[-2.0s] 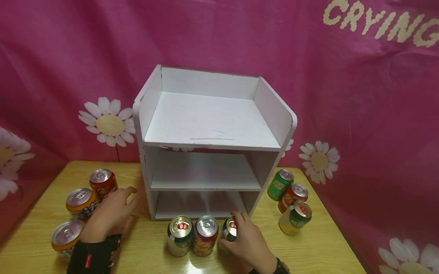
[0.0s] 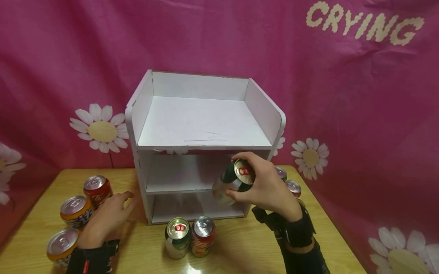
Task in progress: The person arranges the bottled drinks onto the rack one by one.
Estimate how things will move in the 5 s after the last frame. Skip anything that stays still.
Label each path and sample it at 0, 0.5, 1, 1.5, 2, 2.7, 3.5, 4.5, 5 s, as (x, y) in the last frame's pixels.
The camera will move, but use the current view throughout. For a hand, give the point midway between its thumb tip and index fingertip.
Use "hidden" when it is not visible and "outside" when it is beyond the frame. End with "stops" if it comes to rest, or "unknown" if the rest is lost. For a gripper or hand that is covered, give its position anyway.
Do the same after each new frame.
green and white kvass can: (233, 182) (234, 160) (231, 143) (223, 128) (219, 119) (219, 117) (206, 113) (192, 111) (185, 110)
right hand: (232, 176) (233, 155) (231, 139) (222, 120) (217, 107) (220, 117) (204, 121) (194, 123) (187, 123)

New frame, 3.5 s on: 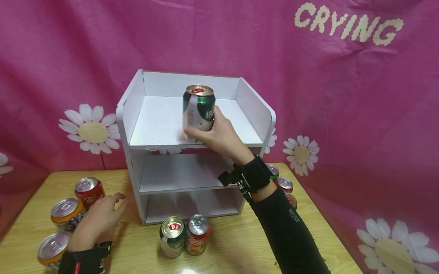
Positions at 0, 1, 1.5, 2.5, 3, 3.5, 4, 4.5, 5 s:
green and white kvass can: (198, 113) (184, 111) (177, 110) (160, 110) (157, 110) stops
right hand: (196, 120) (186, 122) (180, 122) (164, 121) stops

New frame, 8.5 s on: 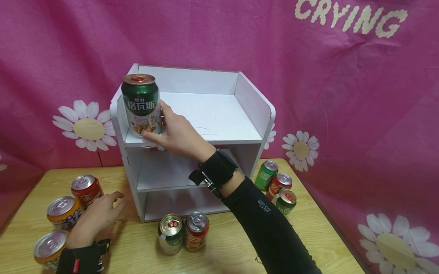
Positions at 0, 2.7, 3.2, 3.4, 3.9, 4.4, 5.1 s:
orange Fanta can: (51, 250) hidden hidden hidden (84, 235) (111, 213) (146, 171)
right hand: (155, 119) (231, 209) stops

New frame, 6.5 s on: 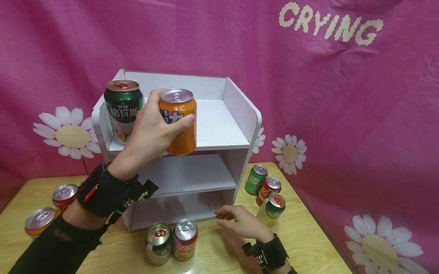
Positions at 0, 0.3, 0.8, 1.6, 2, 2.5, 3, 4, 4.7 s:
orange Fanta can: (178, 122) (179, 118) (178, 116) (178, 115) stops
left hand: (187, 105) (187, 102) (186, 98) (184, 114) (182, 115) stops

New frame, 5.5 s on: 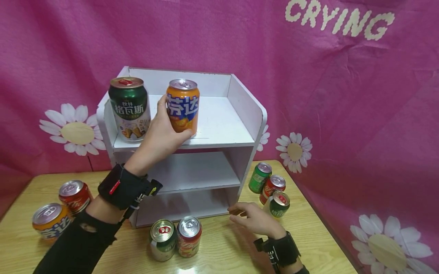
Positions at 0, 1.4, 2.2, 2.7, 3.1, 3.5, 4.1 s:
green and white kvass can: (277, 205) (277, 205) (272, 207) (270, 207) (270, 207) (265, 209) (258, 209)
left hand: (185, 113) (144, 185) (114, 197) stops
right hand: (231, 211) (238, 205) (274, 191) (272, 194) (272, 195) (267, 193) (258, 197)

